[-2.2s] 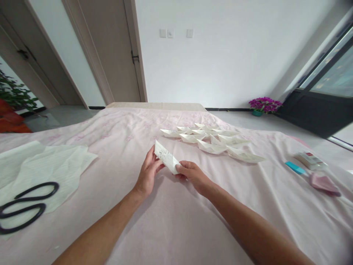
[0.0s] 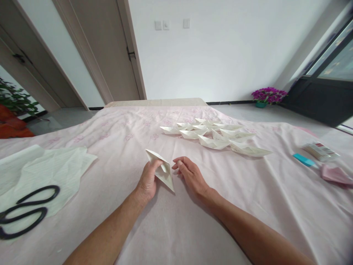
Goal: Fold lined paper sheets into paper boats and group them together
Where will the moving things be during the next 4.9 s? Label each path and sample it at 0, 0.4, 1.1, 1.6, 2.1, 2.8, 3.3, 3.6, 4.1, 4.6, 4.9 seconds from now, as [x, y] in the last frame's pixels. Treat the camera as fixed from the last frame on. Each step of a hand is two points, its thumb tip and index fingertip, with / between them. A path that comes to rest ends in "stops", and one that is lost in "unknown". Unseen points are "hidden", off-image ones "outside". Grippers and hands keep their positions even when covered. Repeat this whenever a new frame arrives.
folded paper boat: [162, 170] [167, 175] [169, 176] [168, 177] [169, 178] [170, 170] [173, 170] [173, 170] [173, 169] [171, 160] [179, 156]
left hand: [164, 161]/[165, 163] [167, 163]/[166, 169] [172, 168]/[170, 171] [169, 168]/[169, 168] [171, 171]/[170, 170] [166, 163]/[168, 163] [160, 158]/[159, 162] [157, 161]/[157, 157] [160, 171]/[160, 170] [155, 164]/[156, 165] [153, 162]/[153, 154]
right hand: [179, 162]/[174, 165] [170, 166]/[172, 171] [173, 168]/[175, 173] [173, 174]/[166, 169] [178, 172]/[173, 176] [183, 171]/[176, 165] [183, 163]/[183, 165] [184, 161]/[184, 162] [197, 172]/[187, 168] [190, 159]/[186, 160] [200, 153]/[196, 158]

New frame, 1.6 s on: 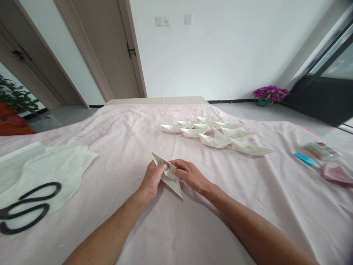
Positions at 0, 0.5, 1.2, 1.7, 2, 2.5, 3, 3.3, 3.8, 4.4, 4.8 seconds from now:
folded paper boat: [169, 174] [170, 175] [171, 168] [174, 168] [174, 168] [174, 167] [172, 158] [180, 155] [184, 138] [179, 138] [178, 137]
left hand: [170, 166]/[170, 166] [172, 169]/[171, 168] [167, 161]/[168, 161] [161, 156]/[160, 159] [157, 159]/[158, 155] [161, 169]/[161, 167] [155, 162]/[157, 163] [154, 160]/[154, 152] [153, 162]/[156, 154] [154, 163]/[159, 158] [154, 164]/[160, 161]
right hand: [174, 172]/[167, 167] [178, 170]/[174, 174] [184, 169]/[176, 163] [184, 161]/[184, 163] [185, 159]/[185, 160] [198, 171]/[188, 166] [191, 157]/[187, 159] [201, 152]/[197, 156] [199, 142]/[196, 143] [192, 140]/[189, 140] [190, 138]/[188, 140]

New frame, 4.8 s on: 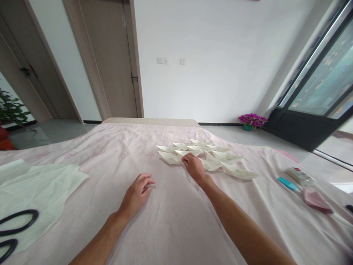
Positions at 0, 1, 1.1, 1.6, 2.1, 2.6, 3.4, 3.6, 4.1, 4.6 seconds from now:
lined paper sheet: [37, 197] [37, 197] [37, 197] [37, 197] [37, 197] [37, 197] [37, 197] [37, 197] [25, 198] [26, 195]
left hand: [148, 187]/[154, 184] [147, 187]/[154, 186] [148, 188]/[154, 186] [146, 188]/[154, 188] [147, 188]/[154, 188] [148, 190]/[155, 190] [112, 180]/[113, 167] [81, 186]/[80, 171] [67, 179]/[59, 172] [56, 178]/[60, 169]
right hand: [184, 160]/[182, 162] [190, 162]/[186, 157] [190, 167]/[187, 162] [184, 186]/[179, 187] [182, 186]/[178, 188] stops

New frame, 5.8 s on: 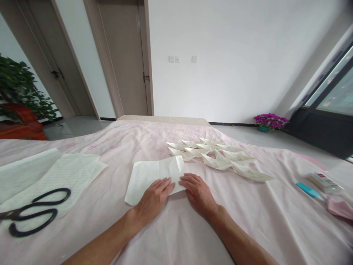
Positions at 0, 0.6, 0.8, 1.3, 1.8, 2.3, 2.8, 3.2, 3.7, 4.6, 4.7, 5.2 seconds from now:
lined paper sheet: [156, 177] [172, 182] [177, 189] [169, 180] [172, 178] [172, 175] [171, 176] [171, 172] [168, 170] [170, 183] [170, 184] [170, 178]
left hand: [164, 192]/[174, 185] [159, 196]/[170, 196] [159, 195]/[167, 198] [157, 191]/[168, 187] [147, 188]/[160, 182] [150, 184]/[152, 183] [150, 180]/[150, 179] [149, 175]/[148, 174] [144, 167]/[143, 171] [148, 198]/[153, 190] [148, 194]/[153, 188] [150, 182]/[148, 182]
right hand: [189, 189]/[178, 185] [196, 181]/[193, 173] [192, 185]/[191, 173] [205, 185]/[198, 170] [196, 186]/[187, 181] [195, 184]/[189, 182] [195, 180]/[199, 184] [196, 176]/[202, 185] [196, 172]/[198, 179] [201, 189]/[192, 187] [201, 188]/[192, 187] [194, 181]/[201, 186]

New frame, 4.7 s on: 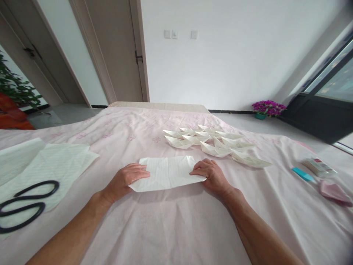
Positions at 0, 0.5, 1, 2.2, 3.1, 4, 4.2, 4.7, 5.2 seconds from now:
lined paper sheet: [167, 173] [167, 167] [168, 165] [168, 166] [166, 167] [167, 167] [167, 167] [168, 166] [166, 163]
left hand: [144, 184]/[149, 177] [146, 172]/[145, 171] [147, 168]/[138, 174] [164, 179]/[175, 173] [180, 184]/[182, 168] [151, 169]/[153, 158] [148, 167]/[148, 157] [162, 175]/[167, 170] [156, 171]/[160, 169]
right hand: [200, 176]/[190, 176] [193, 169]/[200, 174] [193, 168]/[200, 174] [191, 171]/[187, 171] [185, 173]/[182, 161] [185, 172]/[187, 158] [186, 173]/[188, 157] [185, 175]/[188, 158] [186, 172]/[190, 153]

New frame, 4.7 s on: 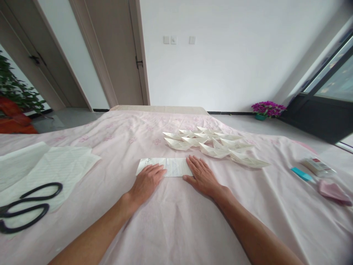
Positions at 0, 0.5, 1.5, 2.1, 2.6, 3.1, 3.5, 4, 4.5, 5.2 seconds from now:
lined paper sheet: [168, 167] [166, 164] [169, 185] [154, 194] [164, 191] [166, 170] [166, 167] [167, 169] [166, 167] [168, 170]
left hand: [162, 176]/[166, 172] [156, 172]/[160, 171] [144, 183]/[148, 182] [153, 181]/[155, 185] [151, 182]/[153, 184] [151, 178]/[153, 176] [152, 173]/[147, 178] [150, 175]/[159, 166] [164, 179]/[169, 169] [167, 170]/[164, 158]
right hand: [184, 176]/[187, 159] [185, 173]/[189, 154] [194, 169]/[196, 149] [180, 183]/[170, 173] [189, 181]/[176, 177] [184, 180]/[187, 184] [184, 175]/[191, 182] [185, 175]/[192, 179] [168, 189]/[165, 169] [173, 176]/[175, 160]

